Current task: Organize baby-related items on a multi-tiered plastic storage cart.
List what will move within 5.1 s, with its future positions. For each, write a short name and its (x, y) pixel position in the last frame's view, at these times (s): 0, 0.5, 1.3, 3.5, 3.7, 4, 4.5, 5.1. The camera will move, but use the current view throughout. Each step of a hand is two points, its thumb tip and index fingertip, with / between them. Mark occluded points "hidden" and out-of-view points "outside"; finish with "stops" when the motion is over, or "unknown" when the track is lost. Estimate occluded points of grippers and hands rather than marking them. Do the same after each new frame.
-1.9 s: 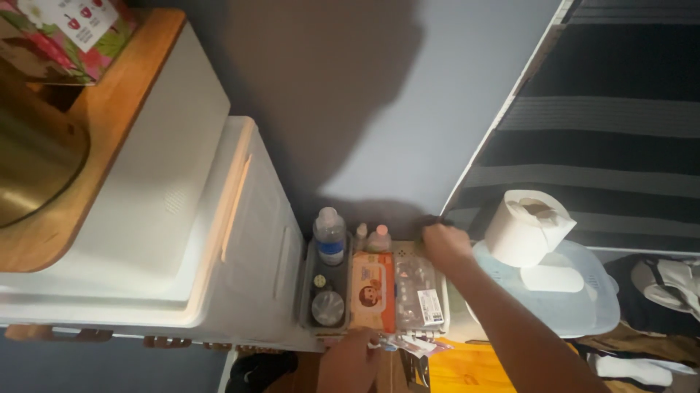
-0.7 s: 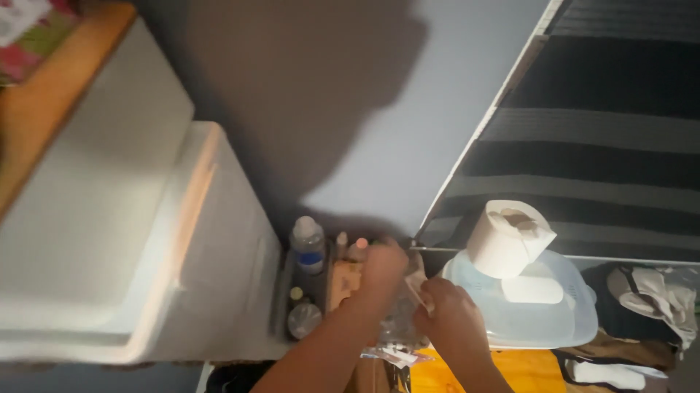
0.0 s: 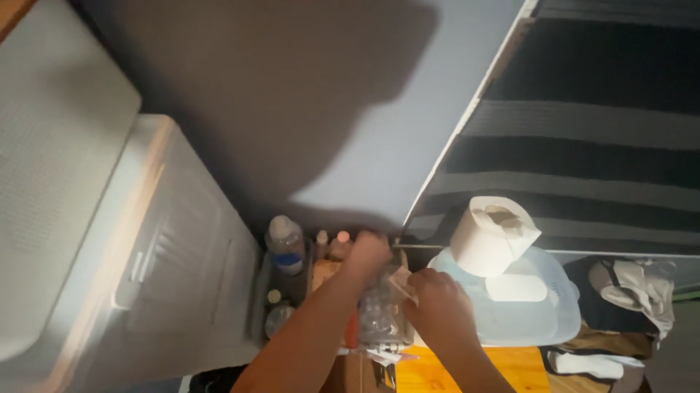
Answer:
small white labelled box: (402, 284) (375, 292) (357, 255) hidden hidden (358, 248) hidden hidden
small green bottle: hidden hidden (305, 325) (388, 247) (380, 241) stops
left hand: (378, 260)/(377, 256) (374, 258)/(375, 257) (302, 333)/(291, 319) (381, 252)/(383, 247) (383, 275)/(378, 272) (360, 353)/(357, 349) (319, 346)/(316, 319) (323, 339)/(322, 315)
right hand: (409, 304)/(411, 290) (397, 326)/(387, 302) (374, 261)/(365, 248) unknown

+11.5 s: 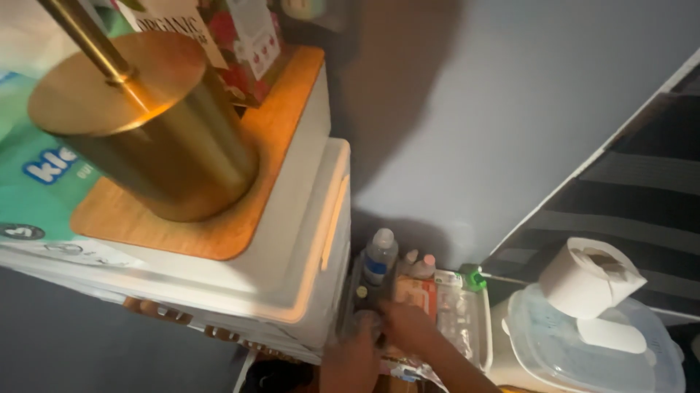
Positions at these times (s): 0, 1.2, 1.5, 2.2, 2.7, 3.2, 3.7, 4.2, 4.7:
white toilet paper roll: (590, 277) (590, 277) (590, 277) (589, 268) (508, 278) (453, 291) stops
clear round plastic cup: (366, 324) hidden hidden hidden (367, 298) stops
left hand: (368, 355)/(365, 334) (376, 306)/(375, 304) (373, 310)/(374, 301) (387, 327)/(388, 302) outside/(364, 381) outside outside outside outside
right hand: (382, 325)/(380, 310) (387, 340)/(389, 317) (398, 332)/(393, 312) (606, 289)/(615, 252) (538, 319)/(525, 276) (448, 336)/(445, 299) outside outside outside

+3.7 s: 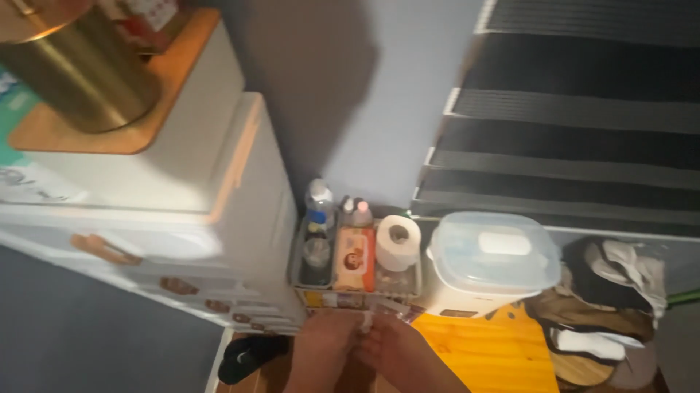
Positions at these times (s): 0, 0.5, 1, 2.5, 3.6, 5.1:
small crumpled white scrap: (366, 321) (428, 301) (452, 344) outside hidden hidden
small plastic bottle with blue label: hidden hidden hidden outside outside (372, 367)
left hand: (356, 332)/(359, 323) (415, 326)/(424, 303) (460, 368)/(461, 333) outside (401, 392)/(413, 389) (368, 379)/(399, 378)
right hand: (377, 314)/(362, 316) (431, 305)/(417, 302) (459, 350)/(451, 340) unknown

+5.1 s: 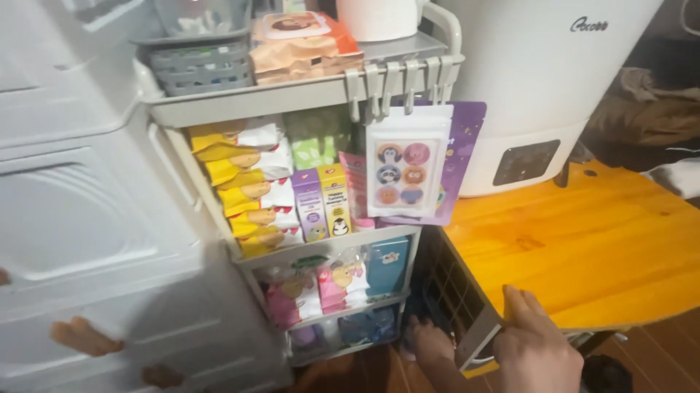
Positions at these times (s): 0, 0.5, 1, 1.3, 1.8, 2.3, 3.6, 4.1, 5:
small plastic bottle with blue label: (409, 343) (415, 337) (420, 332) (420, 332) (420, 332) (420, 332) hidden hidden hidden
steel flask with black lid: (604, 376) (604, 376) (604, 376) (604, 376) (586, 390) outside outside outside outside
right hand: (441, 339)/(443, 333) (498, 326)/(504, 338) (496, 326)/(500, 334) (493, 338)/(503, 337) (579, 387)/(617, 350) outside/(543, 374) (462, 309)/(444, 291) (485, 321)/(495, 319) (360, 257)/(368, 243)

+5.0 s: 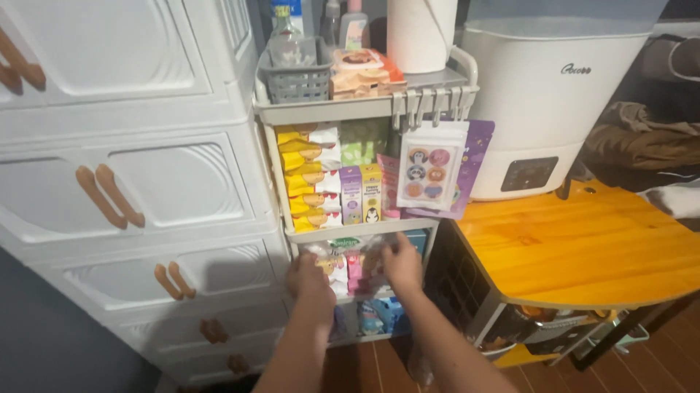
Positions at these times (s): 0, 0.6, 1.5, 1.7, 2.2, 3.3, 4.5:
left hand: (313, 253)/(315, 252) (313, 262)/(314, 267) (404, 168)/(389, 156) (402, 170)/(386, 155) (400, 146)/(386, 132) (430, 105)/(426, 95) (452, 98)/(451, 93)
right hand: (384, 245)/(392, 234) (396, 235)/(398, 234) (468, 163)/(473, 150) (481, 148)/(490, 124) (463, 101)/(460, 87) (458, 104)/(461, 88) (467, 103)/(468, 95)

